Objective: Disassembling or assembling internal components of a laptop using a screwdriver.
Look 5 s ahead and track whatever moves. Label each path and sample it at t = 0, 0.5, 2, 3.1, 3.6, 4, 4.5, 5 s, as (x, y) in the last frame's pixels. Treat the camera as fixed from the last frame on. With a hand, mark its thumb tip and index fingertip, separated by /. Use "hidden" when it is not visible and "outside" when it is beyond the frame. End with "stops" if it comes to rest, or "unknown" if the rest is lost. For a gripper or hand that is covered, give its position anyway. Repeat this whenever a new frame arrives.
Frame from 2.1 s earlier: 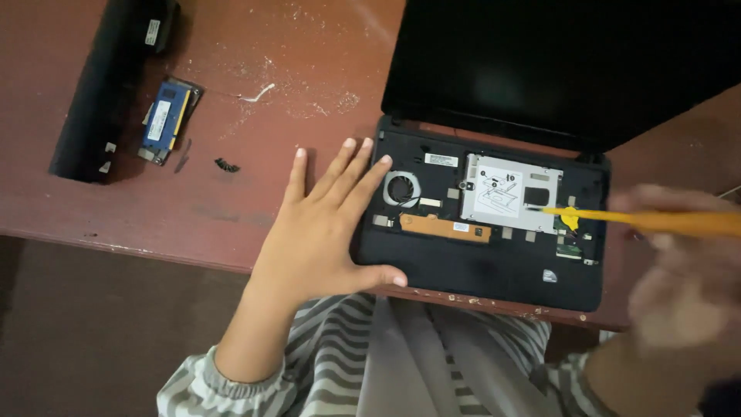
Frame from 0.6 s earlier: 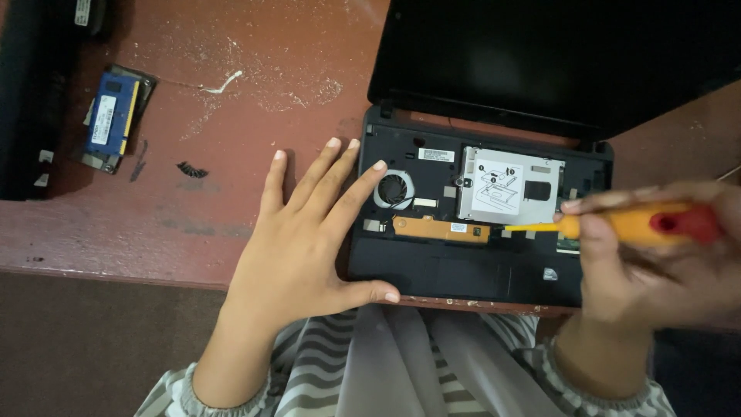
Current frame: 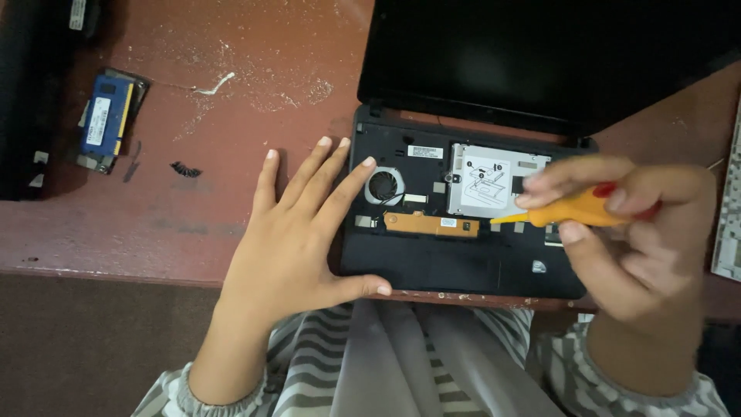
yellow-orange screwdriver with red cap: (567, 210) (577, 200) (599, 202) (595, 205) (594, 205) (598, 203) (603, 201) (598, 206)
right hand: (564, 218)/(610, 200) (649, 195)/(627, 174) (648, 201)/(627, 166) (662, 200)/(621, 170) (648, 201)/(615, 172) (655, 199)/(626, 170) (655, 192)/(639, 165) (646, 214)/(624, 196)

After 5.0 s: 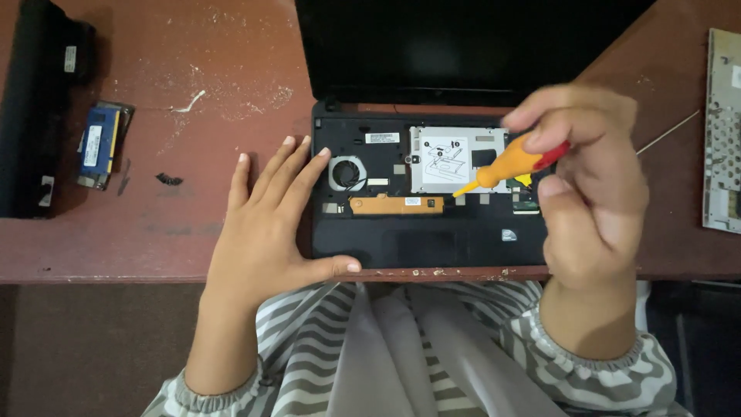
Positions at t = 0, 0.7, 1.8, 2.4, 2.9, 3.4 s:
yellow-orange screwdriver with red cap: (509, 164) (503, 166) (511, 197) (519, 168) (527, 164) (576, 206)
left hand: (362, 268)/(325, 153) (361, 272)/(324, 156) (354, 277)/(320, 173) (361, 270)/(326, 156) (365, 263)/(329, 151) (382, 262)/(358, 177)
right hand: (552, 165)/(529, 152) (528, 145)/(528, 116) (555, 183)/(536, 147) (550, 164)/(535, 150) (540, 170)/(550, 151) (619, 217)/(658, 194)

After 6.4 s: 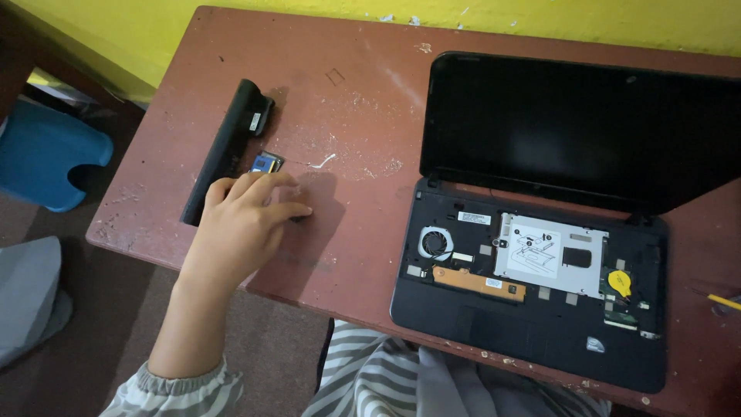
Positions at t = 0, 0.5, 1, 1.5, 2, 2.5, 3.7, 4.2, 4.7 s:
yellow-orange screwdriver with red cap: hidden hidden hidden outside (698, 262) (690, 268) stops
flathead screwdriver with clear blue handle: outside outside outside outside outside hidden outside outside (728, 338)
left hand: (275, 217)/(304, 212) (268, 215)/(297, 210) (263, 215)/(295, 214) (438, 329)/(430, 220) (445, 344)/(435, 214) (444, 340)/(434, 218) (416, 243)/(424, 224) (439, 345)/(440, 216) (432, 354)/(432, 221)

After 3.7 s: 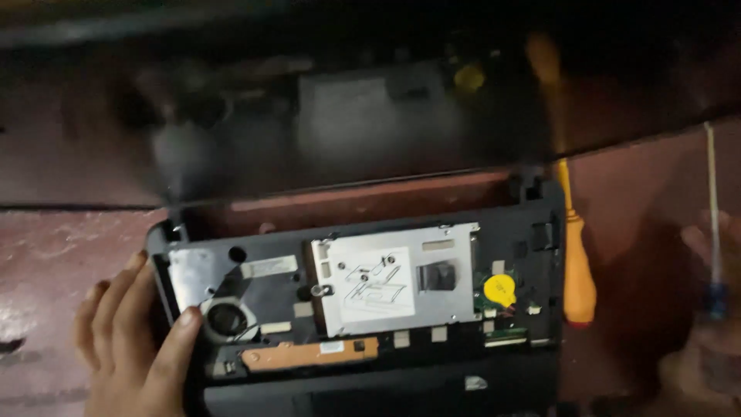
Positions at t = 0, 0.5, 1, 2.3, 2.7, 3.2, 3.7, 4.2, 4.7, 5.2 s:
flathead screwdriver with clear blue handle: (716, 249) outside (637, 275) outside outside (653, 275) stops
left hand: (186, 352)/(190, 310) outside/(190, 316) outside/(162, 353) outside/(190, 331) outside/(252, 353) outside/(313, 390) outside outside outside/(414, 385) (513, 416)/(498, 336)
right hand: (666, 268)/(670, 226) (716, 308)/(731, 292) (661, 369)/(643, 346) outside outside (624, 403)/(585, 383) outside/(475, 379) outside/(452, 396) outside/(437, 413) (686, 372)/(642, 362)

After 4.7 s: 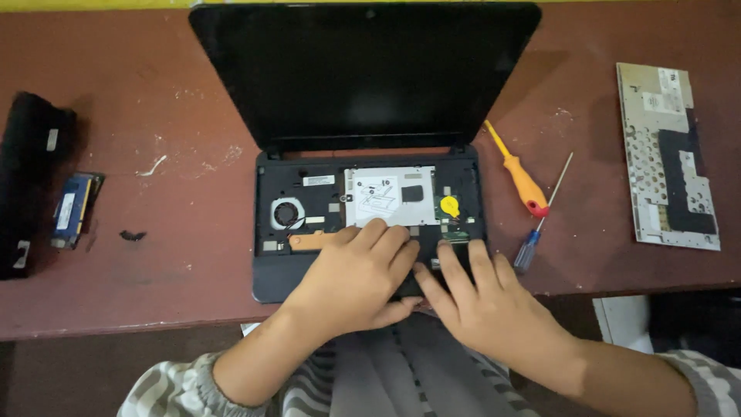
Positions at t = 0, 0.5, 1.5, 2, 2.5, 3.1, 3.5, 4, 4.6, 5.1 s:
flathead screwdriver with clear blue handle: (545, 211) (545, 211) (708, 109) (550, 107) (557, 130) (557, 161) (561, 148) (543, 151) (523, 148) (539, 153)
left hand: (416, 296)/(410, 246) (470, 253)/(454, 197) (489, 203)/(470, 151) (480, 205)/(461, 154) (483, 203)/(460, 154) stops
right hand: (437, 288)/(425, 263) (566, 231)/(534, 214) (699, 90)/(677, 95) (580, 91)/(597, 59) (579, 126)/(613, 89) (586, 152)/(572, 162) (594, 137)/(588, 151) (570, 140)/(579, 153) (558, 135)/(547, 149) (575, 143)/(600, 166)

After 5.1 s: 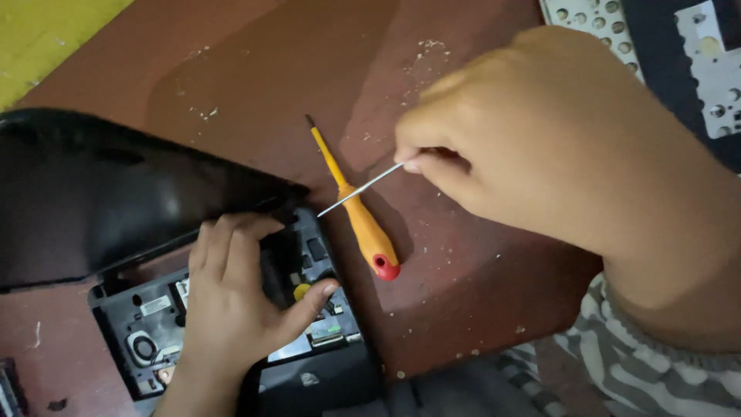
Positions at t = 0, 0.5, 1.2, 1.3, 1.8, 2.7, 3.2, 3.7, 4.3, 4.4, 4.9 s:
flathead screwdriver with clear blue handle: (391, 170) (439, 238) (454, 302) (454, 302) (451, 307) (473, 372) outside outside outside outside outside
left hand: (333, 281)/(277, 230) (334, 279)/(276, 227) (322, 272)/(275, 231) (322, 272)/(275, 232) (321, 278)/(273, 235) outside/(308, 359) outside/(179, 408) outside/(144, 412) outside outside outside
right hand: (428, 146)/(474, 178) (466, 213)/(473, 235) (487, 283)/(504, 314) (492, 282)/(505, 315) (495, 298)/(488, 308) (508, 400)/(491, 387) outside outside outside outside outside

